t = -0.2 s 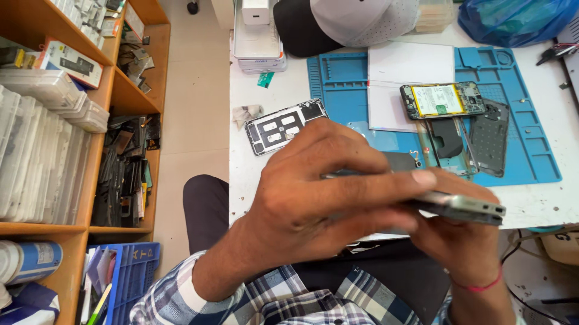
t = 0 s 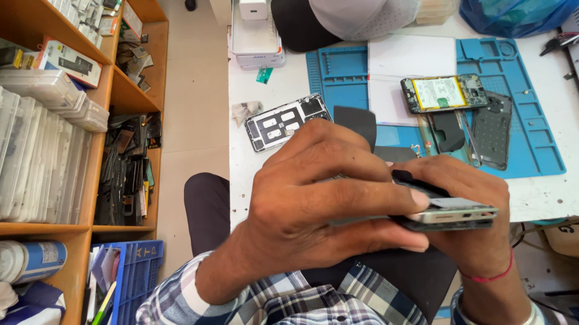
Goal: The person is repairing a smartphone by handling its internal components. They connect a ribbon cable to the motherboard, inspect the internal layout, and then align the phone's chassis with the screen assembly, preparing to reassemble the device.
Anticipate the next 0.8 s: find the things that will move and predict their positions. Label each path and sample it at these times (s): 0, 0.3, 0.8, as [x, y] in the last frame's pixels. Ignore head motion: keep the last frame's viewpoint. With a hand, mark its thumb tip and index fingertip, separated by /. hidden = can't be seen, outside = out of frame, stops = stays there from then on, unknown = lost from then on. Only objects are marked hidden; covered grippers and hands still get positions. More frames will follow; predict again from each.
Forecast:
silver smartphone chassis with screen assembly: [439, 212] [431, 205] [418, 205]
left hand: [420, 249]/[418, 198] [410, 234]/[391, 196] [444, 235]/[446, 179]
right hand: [392, 195]/[403, 167] [399, 193]/[406, 168] [419, 187]/[426, 169]

